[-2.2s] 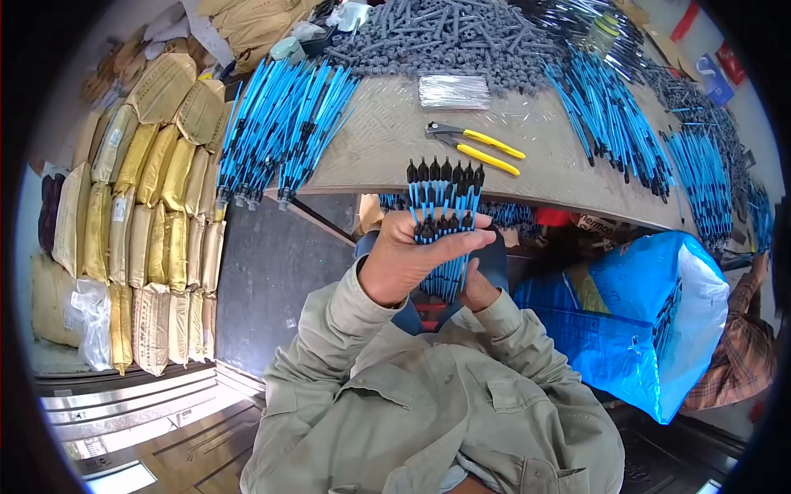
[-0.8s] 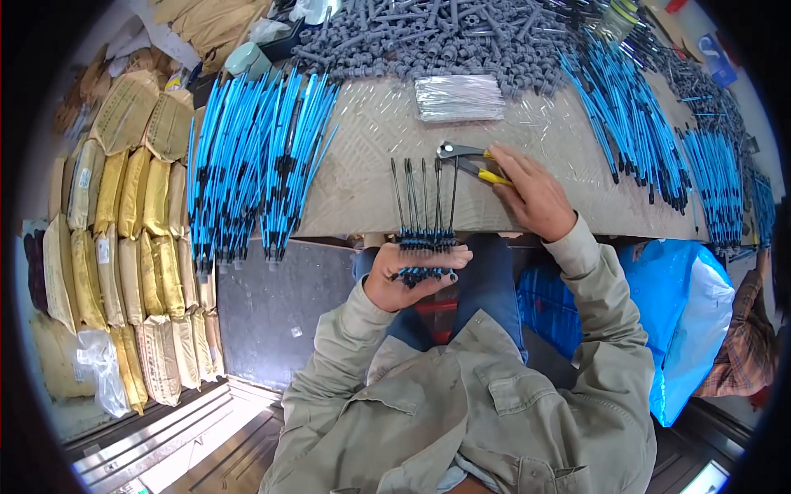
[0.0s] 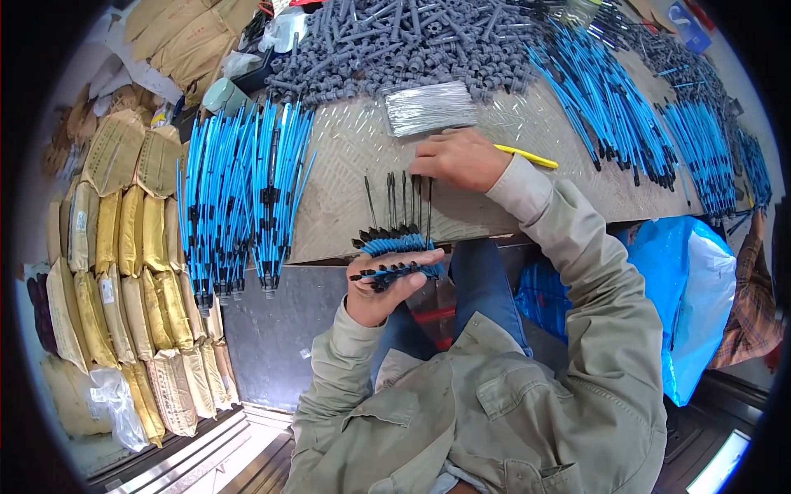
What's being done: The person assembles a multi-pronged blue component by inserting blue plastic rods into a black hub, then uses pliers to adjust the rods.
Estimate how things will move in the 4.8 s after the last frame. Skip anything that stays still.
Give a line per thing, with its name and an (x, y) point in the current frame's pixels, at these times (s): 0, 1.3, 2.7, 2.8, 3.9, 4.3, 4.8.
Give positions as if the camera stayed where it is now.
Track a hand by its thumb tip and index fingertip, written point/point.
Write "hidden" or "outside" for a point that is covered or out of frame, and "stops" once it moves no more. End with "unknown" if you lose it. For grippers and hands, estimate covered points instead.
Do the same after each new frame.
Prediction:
thin metal wire: hidden (425, 229) (401, 238) (403, 237) (396, 243) (392, 246) (417, 245)
left hand: (423, 280)/(430, 258) (413, 261)/(417, 235) (414, 262)/(418, 236) (418, 260)/(422, 236) (421, 265)/(422, 245) (426, 278)/(422, 256) (437, 277)/(439, 246)
right hand: (436, 174)/(424, 172) (472, 237)/(454, 221) (449, 240)/(432, 223) (452, 238)/(432, 222) (442, 244)/(427, 233) (441, 246)/(420, 234) (412, 204)/(389, 191)

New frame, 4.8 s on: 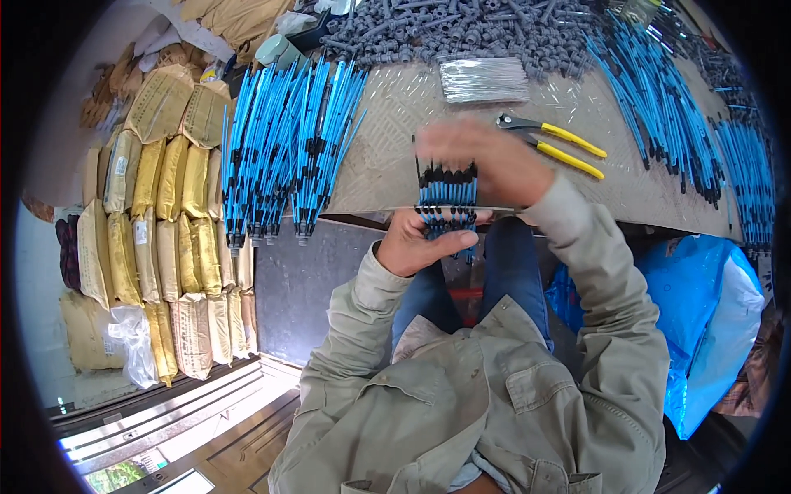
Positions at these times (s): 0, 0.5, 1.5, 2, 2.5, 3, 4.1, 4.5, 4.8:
bundle of blue and black ribs: (447, 204) (443, 204) (438, 199) (436, 199) (436, 197) (437, 198) (432, 198) stops
thin metal wire: (455, 207) (442, 212) (418, 193) (412, 195) (413, 194) (417, 195) (408, 196) stops
thin metal wire: hidden (476, 70) (467, 173) (469, 157) (464, 153) (457, 161) stops
left hand: (471, 242)/(477, 212) (468, 238)/(474, 215) (462, 224)/(467, 209) (455, 224)/(463, 210) (458, 225)/(462, 204) (461, 226)/(465, 198) (454, 229)/(462, 210) stops
right hand: (455, 167)/(433, 152) (476, 77)/(471, 71) (504, 182)/(489, 171) (518, 172)/(497, 155) (516, 171)/(490, 151) (481, 172)/(458, 153) (475, 175)/(457, 167) (474, 177)/(463, 170) (474, 180)/(463, 171)

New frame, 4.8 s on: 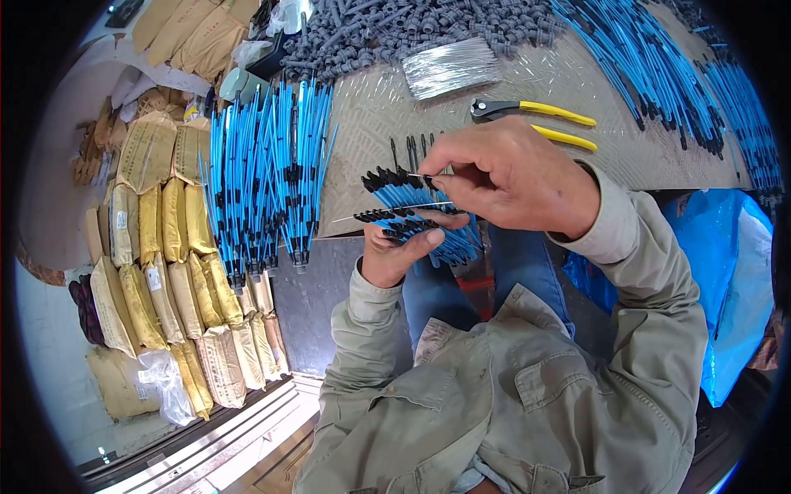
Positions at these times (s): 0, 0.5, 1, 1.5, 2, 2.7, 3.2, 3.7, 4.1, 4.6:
bundle of blue and black ribs: (413, 207) (408, 215) (403, 219) (405, 216) (410, 215) (413, 214) (411, 219) (408, 222) (405, 225) (405, 230)
thin metal wire: (389, 210) (381, 222) (372, 231) (376, 227) (405, 223) (413, 223) (410, 230) (410, 234) (410, 239) (417, 245)
thin metal wire: (429, 174) (427, 182) (421, 189) (416, 187) (416, 187) (409, 184) (405, 191) (399, 191) (389, 199) (394, 205)
left hand: (439, 236)/(446, 216) (438, 243)/(445, 222) (426, 248)/(431, 226) (437, 247)/(440, 222) (443, 244)/(443, 206) (446, 249)/(443, 204) (448, 254)/(453, 226) (448, 258)/(448, 234) (448, 256)/(456, 232) (449, 263)/(454, 238)
right hand: (451, 184)/(437, 176) (447, 183)/(435, 176) (443, 193)/(439, 189) (434, 187)/(425, 178) (429, 199)/(422, 184) (418, 196)/(413, 182) (411, 202)/(411, 184) (405, 199)/(403, 185) (403, 204)/(403, 193) (407, 215)/(412, 199)

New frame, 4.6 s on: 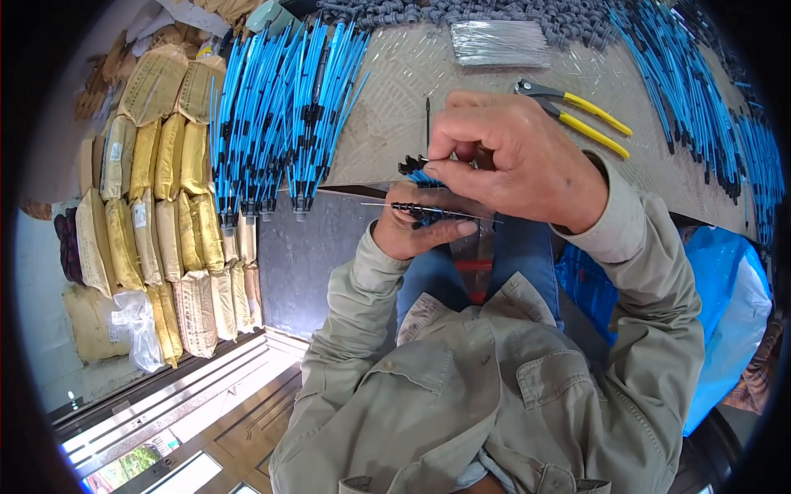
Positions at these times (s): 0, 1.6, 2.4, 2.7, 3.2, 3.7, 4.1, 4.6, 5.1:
bundle of blue and black ribs: (428, 191) (423, 187) (413, 197) (415, 202) (440, 181) (453, 181) (452, 194) (450, 211) (457, 210)
thin metal wire: (438, 210) (416, 196) (408, 205) (405, 214) (431, 201) (454, 209) (452, 235) (449, 263) (460, 248)
thin metal wire: (429, 161) (426, 155) (410, 165) (415, 171) (449, 159) (463, 165) (473, 198) (463, 223) (466, 215)
left hand: (468, 235)/(479, 210) (454, 229)/(452, 199) (442, 234)/(455, 211) (435, 235)/(438, 213) (461, 225)/(467, 201) (470, 228)/(485, 205) (462, 244)/(483, 225) (456, 249)/(480, 209) (397, 298)/(421, 214)
right hand: (441, 174)/(451, 158) (440, 165)/(418, 151) (416, 182)/(406, 162) (412, 187)/(406, 162) (498, 178)/(502, 160) (518, 176)/(496, 129) (463, 192)/(429, 152) (462, 189)/(434, 153) (455, 172)/(435, 142)

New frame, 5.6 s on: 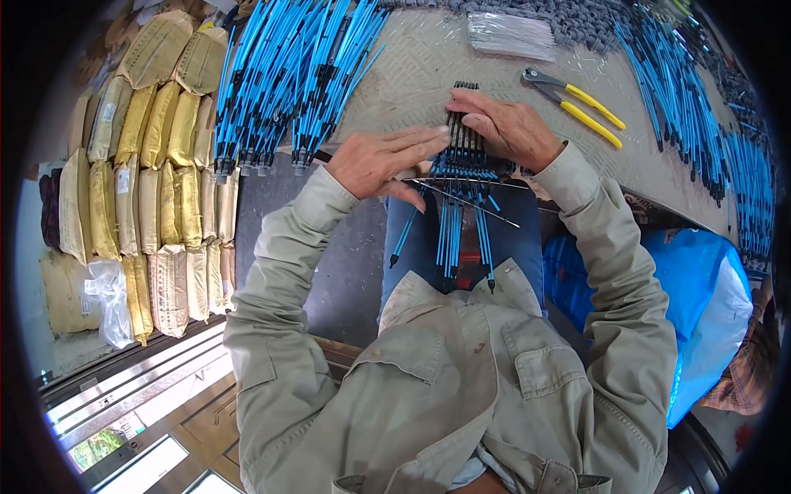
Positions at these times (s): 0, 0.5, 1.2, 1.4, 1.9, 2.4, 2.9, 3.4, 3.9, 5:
bundle of blue and black ribs: (461, 175) (461, 179) (465, 185) (463, 184) (459, 190) (455, 189) (461, 191) (469, 191) (462, 184) (461, 178)
thin metal wire: (467, 204) (465, 221) (456, 233) (456, 235) (455, 242) (445, 243) (457, 243) (469, 236) (471, 198) (427, 186)
thin metal wire: (470, 182) (466, 200) (464, 212) (467, 216) (462, 226) (453, 229) (462, 229) (487, 226) (474, 172) (464, 157)
thin metal wire: hidden hidden (510, 42) (492, 101) (494, 96) (488, 94) (476, 87) (466, 90) (462, 84) (468, 83)
left hand: (414, 210)/(443, 132) (432, 161)/(483, 139) (435, 175)/(486, 133) (437, 161)/(485, 134) (427, 181)/(485, 134) (434, 173)/(484, 134) (428, 181)/(484, 133) (439, 189)/(487, 136) (452, 214)/(493, 141) (455, 192)/(487, 139)
right hand: (467, 122)/(455, 102) (485, 81)/(478, 70) (519, 49)/(515, 46) (516, 102)/(507, 95) (519, 103)/(513, 99) (517, 102)/(509, 97) (499, 94)/(492, 84) (515, 98)/(504, 84) (515, 220)/(509, 183) (472, 216)/(463, 192)

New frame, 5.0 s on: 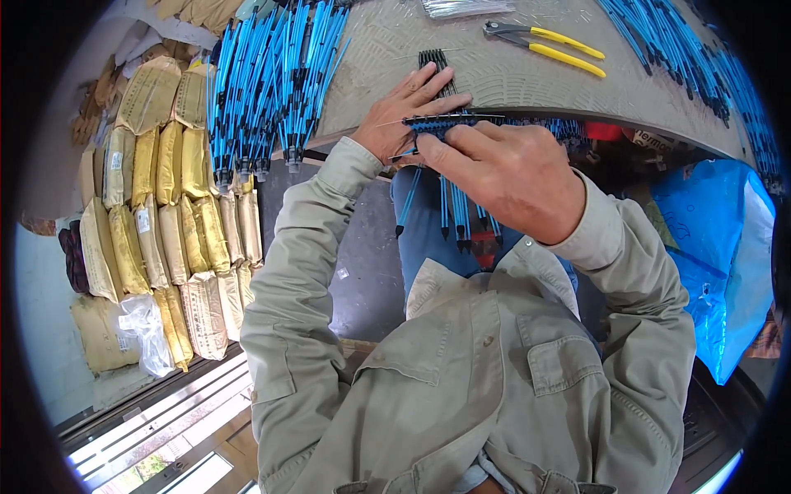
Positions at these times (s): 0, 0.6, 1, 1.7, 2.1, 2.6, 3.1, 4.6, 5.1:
bundle of blue and black ribs: (442, 138) (442, 133) (453, 140) (451, 126) (468, 127) (499, 122) (530, 199) (532, 229) (530, 212)
thin metal wire: (410, 153) (410, 154) (406, 149) hidden hidden hidden hidden (535, 194) (528, 171)
thin metal wire: (440, 117) (441, 115) (457, 105) (463, 96) (467, 91) (532, 44) (527, 138) (540, 185) (532, 160)
thin metal wire: (431, 51) (430, 51) (429, 50) (404, 57) (416, 53) hidden hidden hidden hidden
gray plastic hub: hidden hidden hidden hidden hidden hidden hidden (472, 178) (479, 155)
left hand: (448, 159)/(466, 99) (448, 161)/(467, 100) (446, 151)/(470, 96) (474, 139)/(458, 86) (470, 140)/(464, 87) (506, 154)/(496, 90) (532, 228)/(536, 211) (455, 180)/(470, 151) (457, 152)/(479, 133)
right hand: (455, 168)/(437, 144) (457, 168)/(434, 141) (428, 159)/(418, 141) (446, 82)/(437, 64) (463, 136)/(460, 73) (461, 111)/(444, 85) (519, 182)/(505, 171) (512, 228)/(499, 199) (512, 207)/(496, 175)

